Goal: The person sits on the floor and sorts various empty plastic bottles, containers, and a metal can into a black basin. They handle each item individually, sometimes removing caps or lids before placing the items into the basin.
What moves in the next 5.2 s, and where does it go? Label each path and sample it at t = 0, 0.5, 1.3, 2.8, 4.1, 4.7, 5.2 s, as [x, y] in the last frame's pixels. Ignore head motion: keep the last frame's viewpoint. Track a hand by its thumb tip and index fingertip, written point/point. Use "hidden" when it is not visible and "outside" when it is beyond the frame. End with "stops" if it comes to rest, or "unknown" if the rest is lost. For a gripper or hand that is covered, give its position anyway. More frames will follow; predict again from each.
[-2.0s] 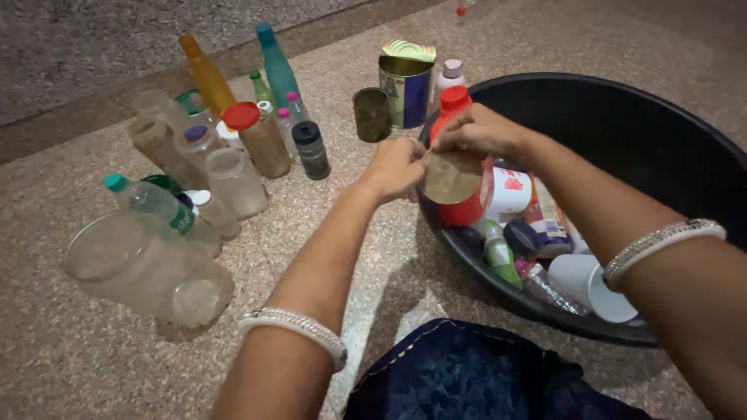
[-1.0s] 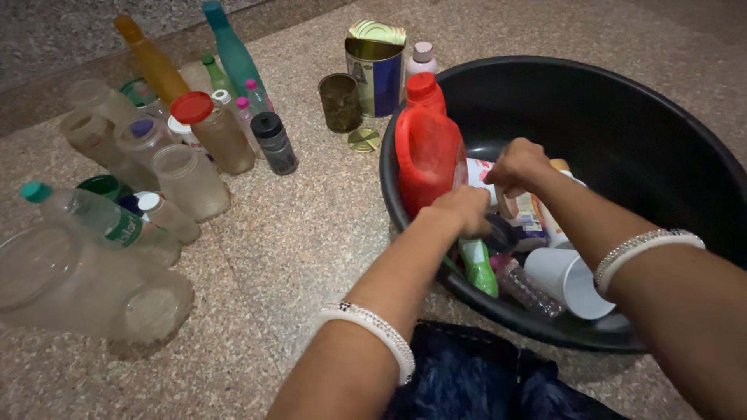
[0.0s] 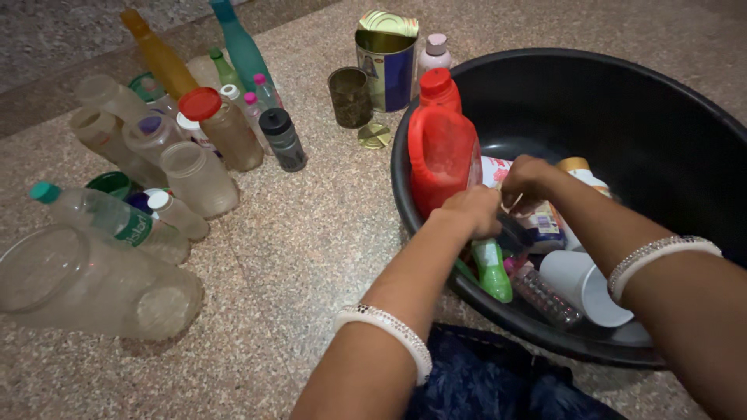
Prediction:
small translucent bottle with white cap: [180, 216] [180, 216] [180, 216] [158, 221] [257, 228] [328, 162] [404, 157]
left hand: [495, 229]/[493, 210] [455, 162]/[457, 161] [302, 228]/[305, 228] [193, 216]/[175, 214] [229, 211]/[234, 208] [327, 178]/[322, 170] [368, 149]/[357, 131]
right hand: [504, 206]/[505, 201] [464, 198]/[465, 201] [340, 206]/[339, 207] [182, 219]/[157, 194] [267, 217]/[255, 199] [314, 117]/[339, 106] [384, 89]/[405, 85]

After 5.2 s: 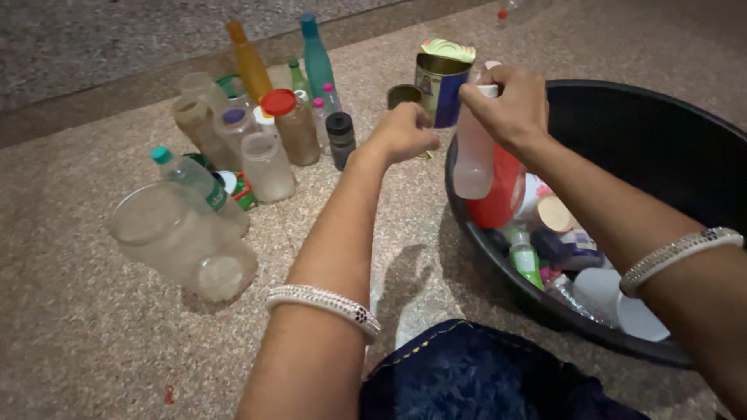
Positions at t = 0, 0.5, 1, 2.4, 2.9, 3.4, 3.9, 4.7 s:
small translucent bottle with white cap: [475, 147] [532, 189] [528, 235] [506, 239] [506, 239] [506, 239] hidden hidden
left hand: [437, 142]/[426, 127] [484, 166]/[497, 138] [489, 214]/[500, 195] [473, 203]/[477, 193] [445, 195]/[443, 190] [405, 203]/[410, 196] [353, 221]/[358, 211] [175, 218]/[154, 203]
right hand: [464, 90]/[479, 90] [502, 146]/[511, 133] [515, 206]/[522, 193] [490, 191]/[486, 183] [467, 190]/[461, 176] [431, 194]/[427, 183] [377, 208]/[373, 199] [238, 225]/[213, 200]

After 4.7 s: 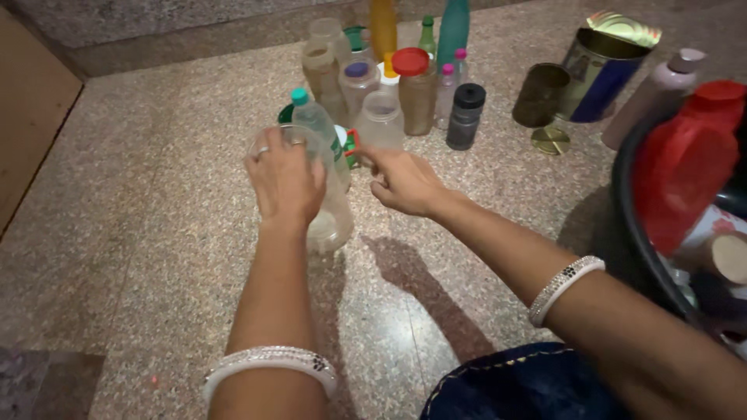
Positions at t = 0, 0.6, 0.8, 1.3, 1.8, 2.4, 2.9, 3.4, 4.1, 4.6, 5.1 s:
large clear plastic jar: [310, 194] [304, 178] [306, 184] [371, 208] [469, 201] [470, 196] [470, 195] [495, 126] [732, 46] outside outside
left hand: [319, 164]/[302, 144] [301, 164]/[278, 172] [309, 167]/[282, 177] [359, 155]/[336, 169] [470, 171]/[446, 169] [431, 152]/[414, 158] [435, 141]/[424, 154] [447, 132]/[437, 107] [572, 26]/[576, 28] outside/[705, 44] outside
right hand: [376, 185]/[358, 154] [338, 193]/[311, 134] [330, 190]/[316, 147] [384, 190]/[401, 162] [500, 205]/[510, 165] [500, 220]/[520, 118] [492, 226]/[500, 152] [523, 189]/[551, 72] [653, 150]/outside outside outside

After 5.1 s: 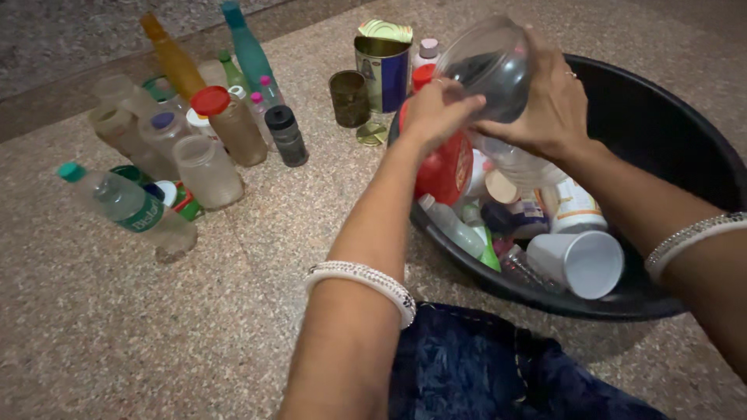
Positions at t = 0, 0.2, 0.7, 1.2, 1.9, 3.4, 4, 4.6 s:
Bisleri water bottle with green label: [132, 211] [132, 211] [132, 211] [132, 211] [132, 211] [129, 213] [127, 205] [253, 214]
left hand: [482, 102]/[462, 92] [495, 124]/[479, 107] [505, 134]/[481, 100] [491, 149]/[476, 115] [442, 144]/[431, 132] [147, 229]/[138, 239] [134, 207]/[63, 205] [187, 187]/[197, 187]
right hand: [477, 129]/[533, 29] [495, 135]/[545, 45] [502, 136]/[540, 56] [497, 133]/[497, 79] [432, 130]/[444, 118] [199, 213]/[198, 209] [127, 205]/[108, 179] [179, 165]/[210, 166]

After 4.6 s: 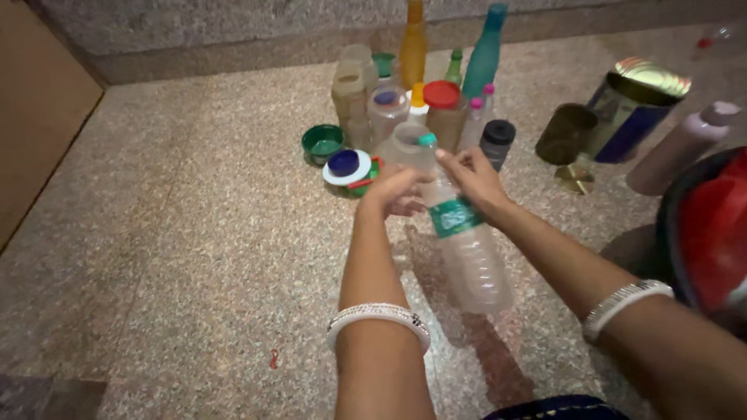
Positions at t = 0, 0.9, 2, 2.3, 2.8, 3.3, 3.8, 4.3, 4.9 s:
Bisleri water bottle with green label: [459, 224] outside [746, 349] outside outside stops
dark gray bottle with black cap: [495, 144] [495, 144] [495, 144] [495, 144] [495, 144] [495, 144] [503, 155] [495, 161] [502, 181]
left hand: [431, 178]/[427, 179] [708, 229]/[701, 217] outside [745, 266]/[715, 253] [668, 245]/[647, 227] [532, 194]/[517, 174] [520, 171]/[504, 140] [508, 177]/[499, 151] [509, 185]/[498, 161]
right hand: [440, 157]/[452, 165] [719, 215]/[739, 161] outside outside [678, 229]/[690, 209] [558, 203]/[561, 187] [519, 175]/[519, 131] [502, 162]/[507, 136] [511, 185]/[520, 153]

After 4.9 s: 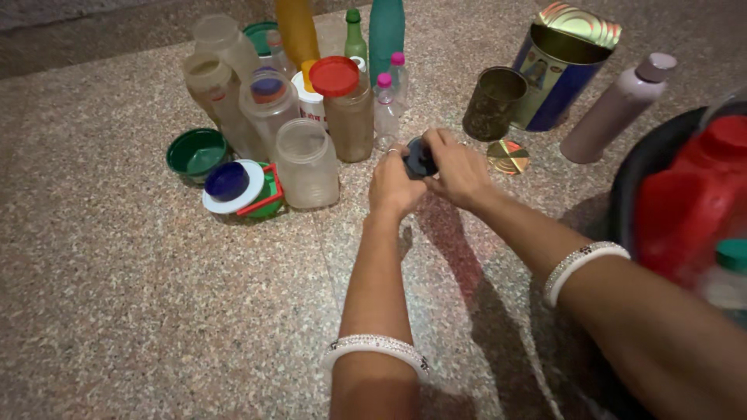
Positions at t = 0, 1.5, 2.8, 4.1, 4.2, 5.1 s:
dark gray bottle with black cap: [420, 167] outside outside outside outside outside
left hand: [422, 182]/[405, 152] outside outside outside outside [714, 296]/[739, 249]
right hand: [425, 180]/[429, 139] outside outside outside outside outside

